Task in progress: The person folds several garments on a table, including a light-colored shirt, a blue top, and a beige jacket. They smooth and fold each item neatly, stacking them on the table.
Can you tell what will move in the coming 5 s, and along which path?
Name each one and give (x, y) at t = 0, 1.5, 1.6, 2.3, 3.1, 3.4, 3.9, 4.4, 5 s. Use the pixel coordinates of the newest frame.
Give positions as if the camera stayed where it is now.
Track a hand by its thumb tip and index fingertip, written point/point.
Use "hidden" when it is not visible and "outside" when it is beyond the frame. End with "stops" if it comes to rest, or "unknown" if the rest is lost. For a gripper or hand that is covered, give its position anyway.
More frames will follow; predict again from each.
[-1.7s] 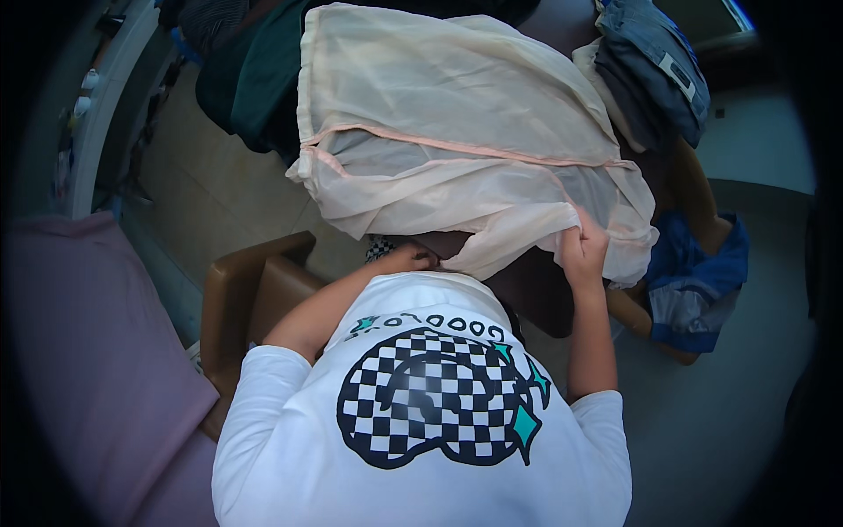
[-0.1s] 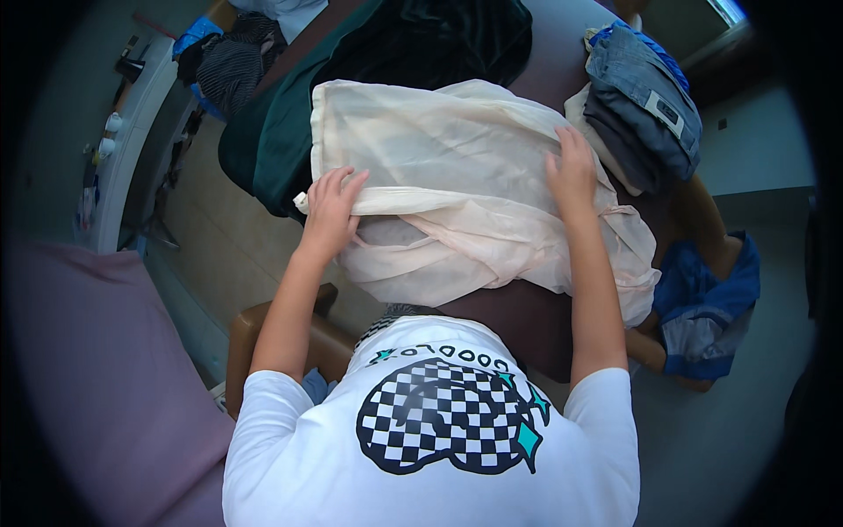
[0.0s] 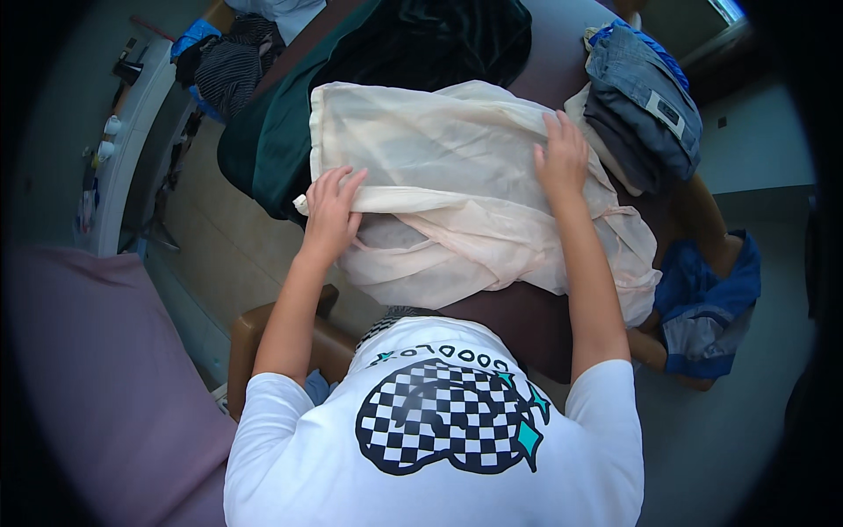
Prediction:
sheer pale peach hooded jacket: (468, 191) (474, 207) (473, 211) (450, 206) (440, 203) (426, 206) (432, 206) (440, 197) (431, 209)
left hand: (353, 211)/(366, 176) (287, 56)/(290, 34) (283, 69)/(289, 47) (293, 177)/(287, 174) (327, 198)/(321, 186) (274, 208)/(269, 209) (366, 230)/(355, 193) (451, 250)/(456, 230) (302, 250)/(295, 237)
right hand: (543, 142)/(547, 121) (586, 177)/(585, 171) (584, 182)/(583, 175) (535, 247)/(542, 234) (530, 241)/(534, 239) (532, 244)/(534, 230) (537, 232)/(535, 221) (542, 244)/(543, 235) (533, 234)/(534, 225)

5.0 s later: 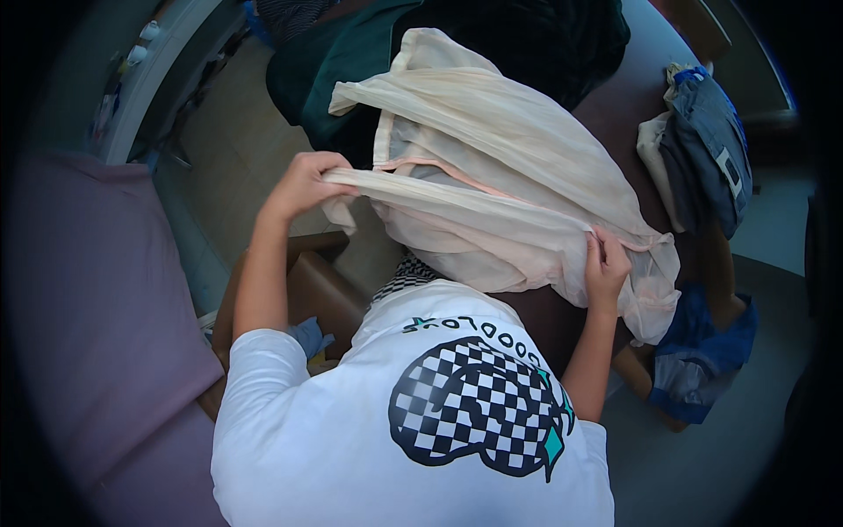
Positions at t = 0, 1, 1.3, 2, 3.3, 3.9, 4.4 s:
sheer pale peach hooded jacket: (507, 184) (512, 175) (517, 171) (504, 175) (770, 210) hidden (556, 174)
left hand: (355, 192)/(349, 176) (353, 105)/(357, 95) (305, 87)/(307, 83) (226, 57)/(229, 43) outside outside (304, 59)/(306, 57)
right hand: (591, 238)/(594, 230) (587, 211)/(589, 201) (620, 214)/(626, 205) (640, 258)/(641, 254) unknown

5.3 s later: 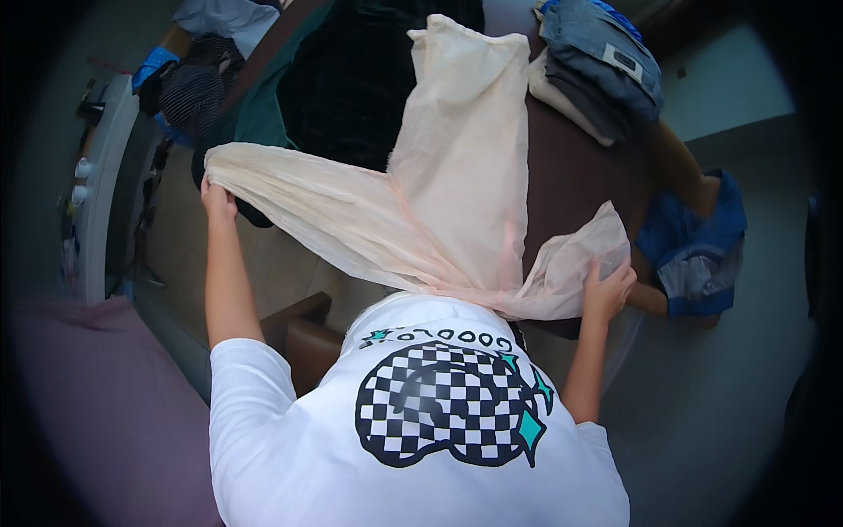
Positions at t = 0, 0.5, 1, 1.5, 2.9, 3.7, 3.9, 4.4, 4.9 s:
sheer pale peach hooded jacket: (448, 198) (445, 206) (420, 213) (425, 205) (447, 190) (452, 176) (442, 178) (430, 177) (423, 176)
left hand: (218, 169)/(209, 166) (240, 156)/(234, 151) (274, 146)/(271, 137) (311, 137)/(304, 126) (399, 274)/(402, 260) (438, 297)/(468, 281) (398, 295)/(421, 287) (387, 287)/(406, 270) (364, 277)/(378, 265)
right hand: (594, 260)/(624, 257) (612, 271)/(619, 265) (512, 171)/(509, 139) (470, 236)/(464, 222) (546, 47)/(524, 40) (502, 110)/(498, 102) (505, 87)/(499, 88) (497, 120)/(526, 98) (482, 103)/(489, 103)

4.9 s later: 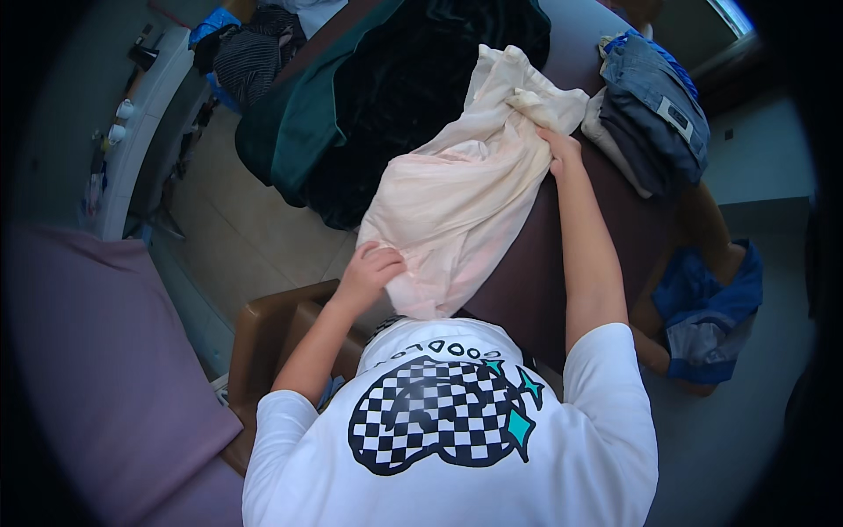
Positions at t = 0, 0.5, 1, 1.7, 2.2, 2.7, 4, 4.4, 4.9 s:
sheer pale peach hooded jacket: (464, 191) (509, 243) (528, 252) (532, 261) (539, 256) (541, 244) (525, 236) (521, 229) (487, 216)
left hand: (386, 277)/(403, 268) (393, 241)/(396, 242) (384, 182)/(395, 185) (555, 235)/(564, 216) (560, 213)/(556, 202) (581, 293)/(593, 261) (569, 267)/(577, 232) (556, 279)/(571, 248) (506, 201)/(533, 212)
right hand: (534, 130)/(541, 131) (601, 277)/(608, 271) (614, 337)/(595, 345) (630, 277)/(636, 273) (640, 236)/(640, 229) (651, 256)/(653, 251) (607, 284)/(624, 285) (634, 283)/(643, 269) (517, 273)/(527, 224)

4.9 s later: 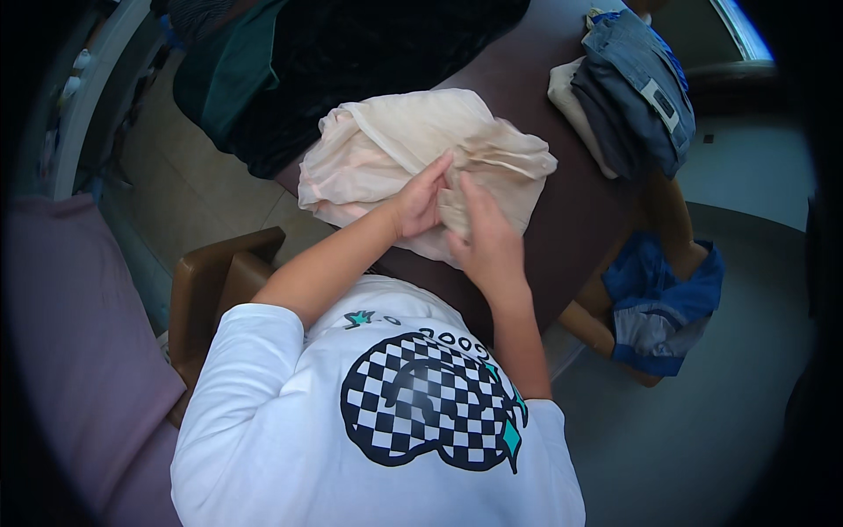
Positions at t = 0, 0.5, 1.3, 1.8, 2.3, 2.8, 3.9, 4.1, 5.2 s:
sheer pale peach hooded jacket: (424, 169) (428, 167) (462, 186) (472, 188) (475, 189) (467, 218) (476, 219) (477, 220) (487, 209)
left hand: (448, 154)/(479, 171) (445, 189)/(443, 159) (377, 188)/(419, 186) (384, 203)/(409, 203) (403, 186)/(419, 183) (424, 274)/(430, 268) (455, 219)/(453, 224) (447, 230)/(439, 232) (451, 218)/(454, 198)
right hand: (453, 236)/(470, 182) (442, 262)/(450, 220) (485, 259)/(497, 216) (485, 256)/(478, 224) (436, 261)/(437, 231) (462, 297)/(474, 268) (472, 265)/(485, 245) (473, 276)/(483, 259) (508, 230)/(520, 227)

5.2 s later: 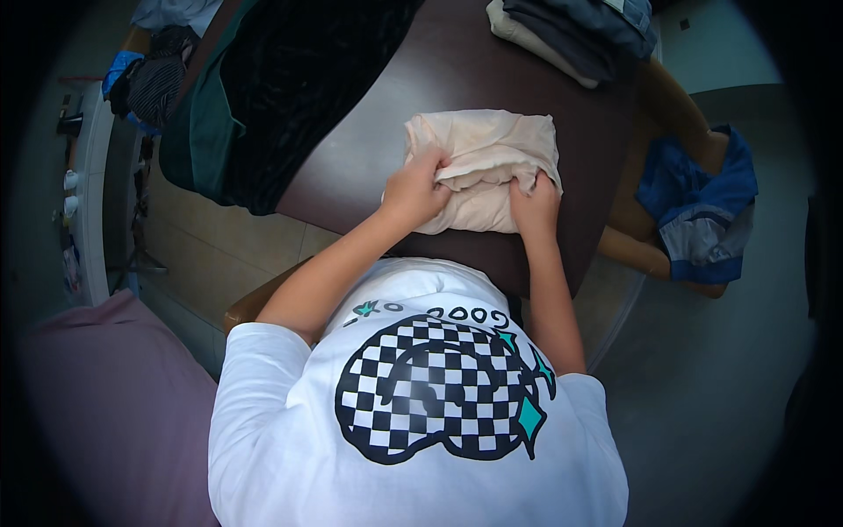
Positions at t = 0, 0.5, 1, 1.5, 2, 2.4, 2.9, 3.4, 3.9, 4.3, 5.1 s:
sheer pale peach hooded jacket: (482, 166) (484, 169) (482, 165) (479, 165) (483, 168) (483, 166) (470, 161) (463, 159) (465, 157) (477, 162) (469, 155)
left hand: (449, 187)/(445, 167) (446, 179)/(447, 163) (424, 204)/(442, 188) (407, 191)/(399, 174) (409, 195)/(412, 181) (412, 208)/(414, 190) (400, 205)/(400, 184) (511, 203)/(526, 186) (537, 207)/(542, 197) (537, 214)/(539, 206) (509, 138)/(514, 129)
right hand: (512, 179)/(523, 172) (479, 226)/(478, 205) (458, 189)/(463, 161) (464, 221)/(464, 202) (431, 206)/(434, 192) (435, 198)/(441, 183) (498, 215)/(502, 204) (520, 224)/(535, 216) (528, 201)/(529, 193) (548, 192)/(555, 191) (542, 205)/(547, 213)

